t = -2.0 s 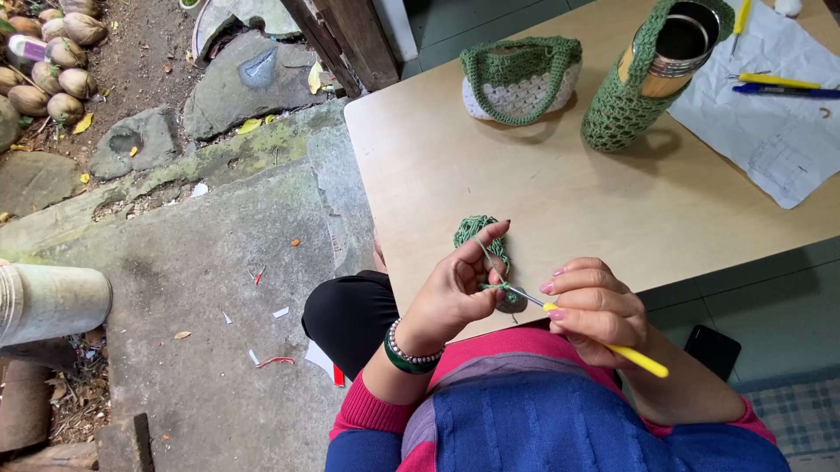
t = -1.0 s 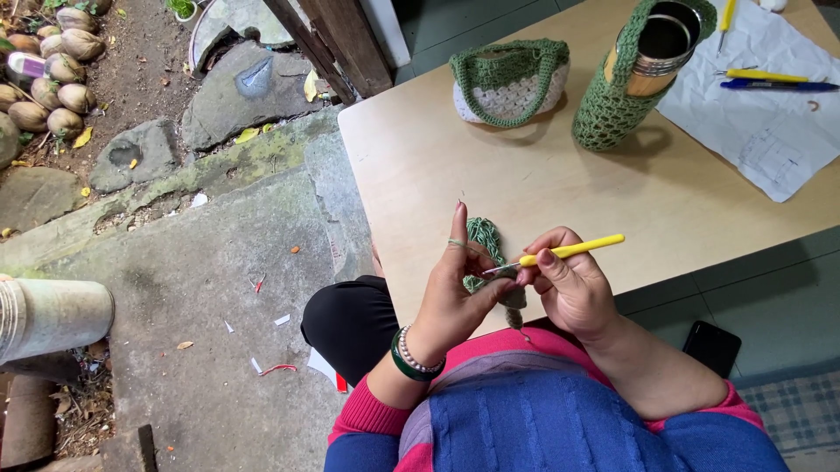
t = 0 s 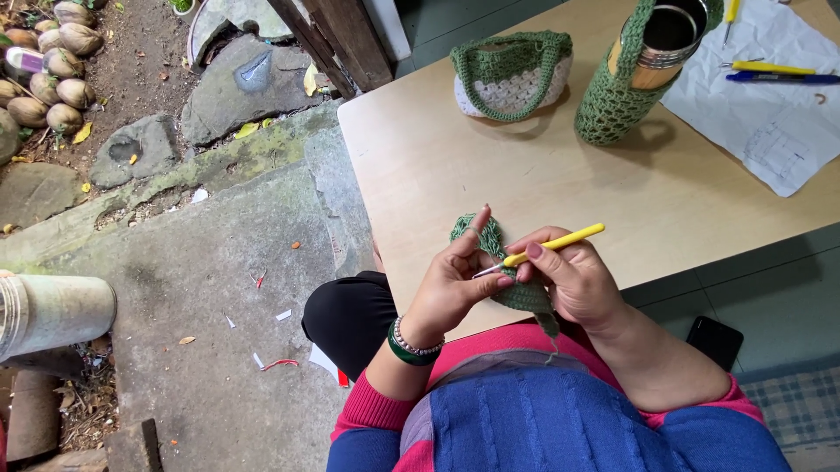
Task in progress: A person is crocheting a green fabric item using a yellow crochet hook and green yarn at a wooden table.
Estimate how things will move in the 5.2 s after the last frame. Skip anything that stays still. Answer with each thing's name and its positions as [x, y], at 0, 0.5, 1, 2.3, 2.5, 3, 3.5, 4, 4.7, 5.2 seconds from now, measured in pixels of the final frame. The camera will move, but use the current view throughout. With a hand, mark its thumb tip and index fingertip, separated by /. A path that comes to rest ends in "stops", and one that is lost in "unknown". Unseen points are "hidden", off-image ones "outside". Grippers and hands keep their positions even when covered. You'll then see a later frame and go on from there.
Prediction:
yellow crochet hook: [541, 249] [550, 241] [542, 242] [541, 255] [527, 254] [556, 273] [570, 294] [558, 276] [541, 266] [556, 303]
green crochet piece in progress: [525, 294] [535, 293] [540, 294] [492, 269] [495, 269] [499, 289] [487, 306] [501, 292] [497, 275] [484, 304]
left hand: [513, 282]/[488, 210] [480, 271]/[477, 267] [491, 286]/[503, 288] [490, 254]/[471, 225] [488, 248]/[461, 220] [502, 278]/[479, 227] [492, 293]/[483, 242] [502, 284]/[475, 232] [496, 272]/[462, 225] [483, 290]/[472, 239]
right hand: [527, 243]/[514, 245] [544, 232]/[527, 239] [536, 232]/[526, 238] [550, 249]/[526, 242] [540, 251]/[516, 239] [562, 278]/[547, 261] [568, 304]/[557, 289] [564, 278]/[548, 264] [559, 268]/[542, 251] [551, 317]/[542, 304]

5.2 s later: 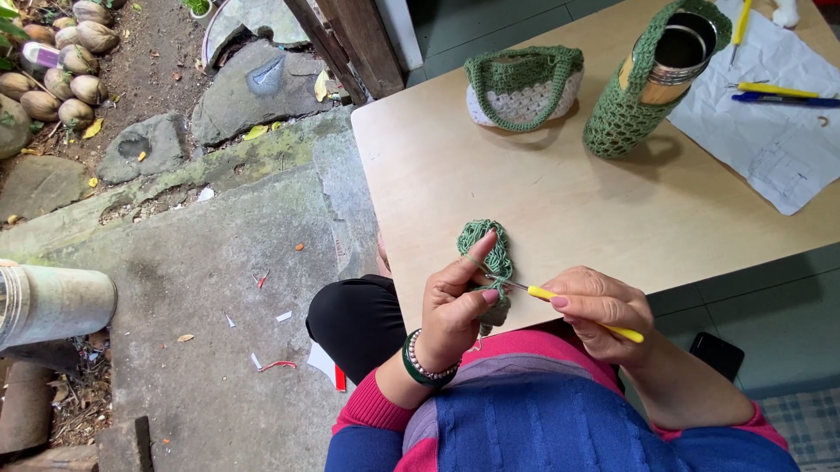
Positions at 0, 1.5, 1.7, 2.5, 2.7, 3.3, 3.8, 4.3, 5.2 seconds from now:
yellow crochet hook: [567, 304] [578, 324] [589, 319] [551, 287] [557, 279] [557, 270] [565, 253] [551, 256] [576, 256]
green crochet piece in progress: [493, 305] [481, 315] [485, 313] [512, 309] [505, 281] [512, 298] [527, 295] [518, 297] [511, 304]
left hand: [493, 291]/[484, 241] [485, 298]/[501, 249] [496, 297]/[513, 257] [511, 277]/[492, 222] [504, 270]/[480, 218] [527, 298]/[482, 210] [529, 294]/[499, 216] [518, 289]/[492, 220] [512, 294]/[497, 223]
right hand: [561, 318]/[552, 305] [579, 340]/[564, 329] [591, 333]/[574, 324] [561, 279]/[542, 278] [561, 276]/[543, 267] [546, 268]/[545, 264] [564, 244]/[565, 244] [563, 241]/[557, 242] [581, 244]/[577, 244]

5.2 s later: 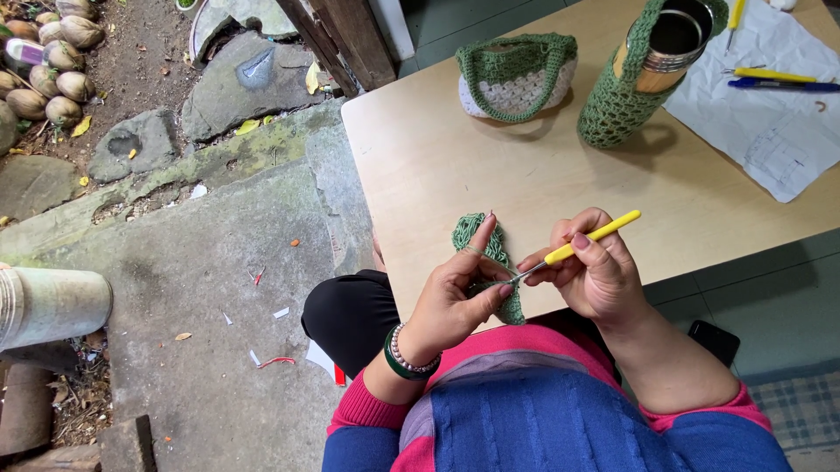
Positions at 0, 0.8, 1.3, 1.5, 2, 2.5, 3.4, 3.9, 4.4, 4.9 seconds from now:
yellow crochet hook: [572, 249] [585, 258] [589, 265] [592, 272] [587, 287] [552, 291] [562, 299] [547, 291] [542, 301] [559, 315]
green crochet piece in progress: [507, 299] [503, 301] [505, 300] [505, 298] [505, 296] [503, 272] [506, 264] [501, 278] [502, 295] [500, 296]
left hand: [508, 289]/[491, 217] [507, 290]/[491, 219] [506, 287]/[492, 219] [504, 285]/[491, 221] [503, 285]/[491, 221] [495, 263]/[483, 212] [501, 258]/[480, 211] [513, 268]/[489, 224] [512, 288]/[494, 215] [500, 296]/[491, 212]
right hand: [577, 236]/[573, 236] [595, 247]/[592, 242] [593, 258]/[592, 254] [590, 266]/[591, 260] [572, 282]/[575, 275] [528, 279]/[530, 273] [542, 289]/[543, 279] [528, 281]/[524, 268] [528, 310]/[517, 309] [552, 321]/[534, 322]

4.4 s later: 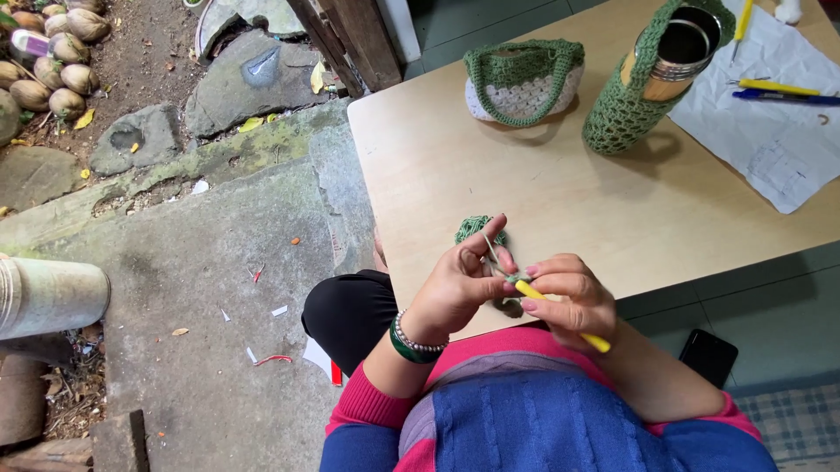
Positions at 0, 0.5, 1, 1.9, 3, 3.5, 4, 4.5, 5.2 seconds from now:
yellow crochet hook: [549, 304] [565, 319] [582, 301] [565, 258] [574, 281] [580, 313] [580, 332] [573, 295] [579, 264]
green crochet piece in progress: [508, 298] [506, 298] [506, 295] [516, 282] [511, 290] [490, 317] [485, 323] [508, 320] [499, 304]
left hand: [518, 291]/[501, 218] [506, 299]/[498, 215] [496, 297]/[506, 220] [521, 281]/[494, 213] [510, 281]/[476, 215] [505, 308]/[504, 237] [501, 306]/[518, 251] [527, 306]/[535, 239] [508, 290]/[511, 265]
right hand: [535, 313]/[524, 311] [559, 324]/[540, 325] [570, 304]/[560, 300] [569, 248]/[552, 247] [570, 289]/[557, 273] [561, 321]/[554, 318] [571, 334]/[551, 333] [562, 296]/[545, 293] [578, 258]/[570, 258]

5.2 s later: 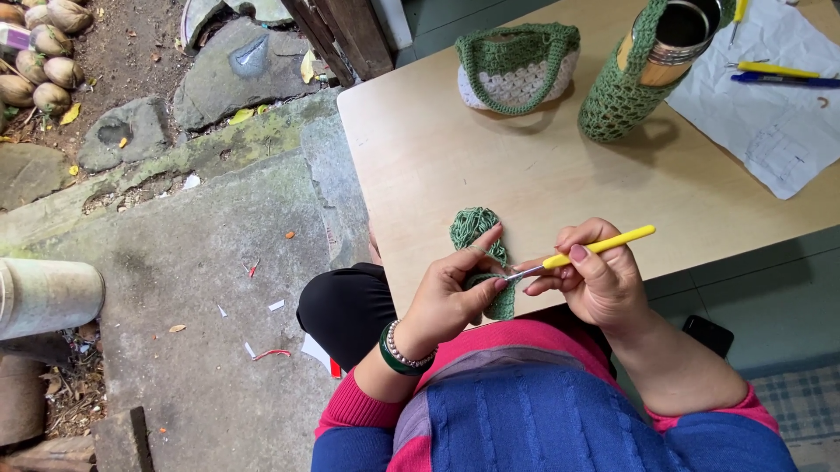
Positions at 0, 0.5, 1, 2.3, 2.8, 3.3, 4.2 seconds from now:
yellow crochet hook: [577, 254] [589, 272] [557, 312] [558, 254] [543, 253] [585, 288] [573, 252]
green crochet piece in progress: [496, 296] [497, 292] [506, 276] [507, 274] [498, 263] [489, 313] [508, 304]
left hand: [506, 282]/[508, 256] [500, 278]/[498, 237] [508, 264]/[499, 239] [510, 267]/[497, 218] [509, 256]/[482, 215] [506, 304]/[503, 238] [520, 301]/[523, 256]
right hand: [577, 248]/[569, 249] [581, 269]/[571, 267] [534, 304]/[532, 289] [559, 247]/[546, 246] [553, 252]/[543, 242] [577, 299]/[569, 290] [576, 242]/[567, 247]

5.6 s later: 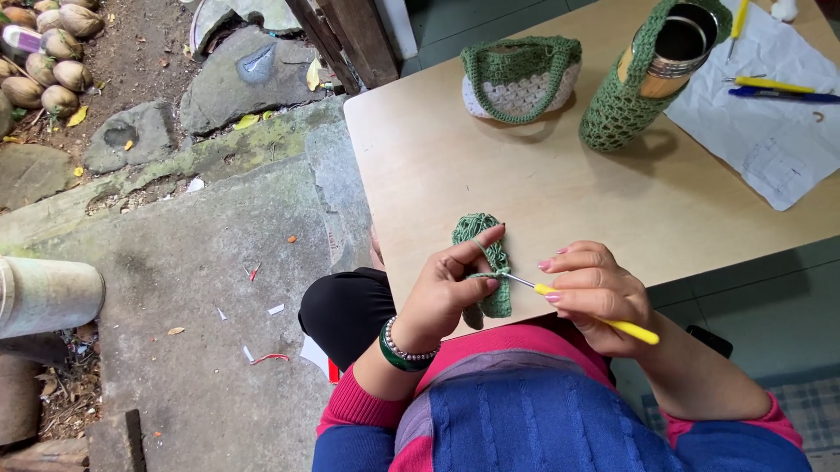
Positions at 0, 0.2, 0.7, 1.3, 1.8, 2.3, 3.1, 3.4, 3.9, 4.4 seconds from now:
yellow crochet hook: [577, 304] [587, 281] [548, 259] [586, 280] [590, 300] [572, 257] [573, 277] [538, 302] [593, 297] [551, 252]
green crochet piece in progress: [491, 296] [498, 296] [503, 262] [501, 304] [478, 323] [512, 302] [511, 292] [501, 293] [498, 296] [506, 264]
left hand: [500, 283]/[500, 231] [504, 282]/[504, 232] [500, 255]/[487, 223] [512, 297]/[503, 232] [491, 314]/[525, 266] [529, 298]/[529, 261] [518, 289]/[523, 248] [516, 276]/[512, 234] [512, 282]/[517, 248] [506, 257]/[487, 219]
right hand: [558, 315]/[548, 306] [580, 282]/[566, 279] [546, 253]/[534, 249] [574, 290]/[568, 279] [583, 312]/[571, 304] [573, 252]/[563, 255] [542, 274]/[539, 267] [521, 293]/[516, 293] [576, 303]/[561, 294] [550, 244]/[539, 243]

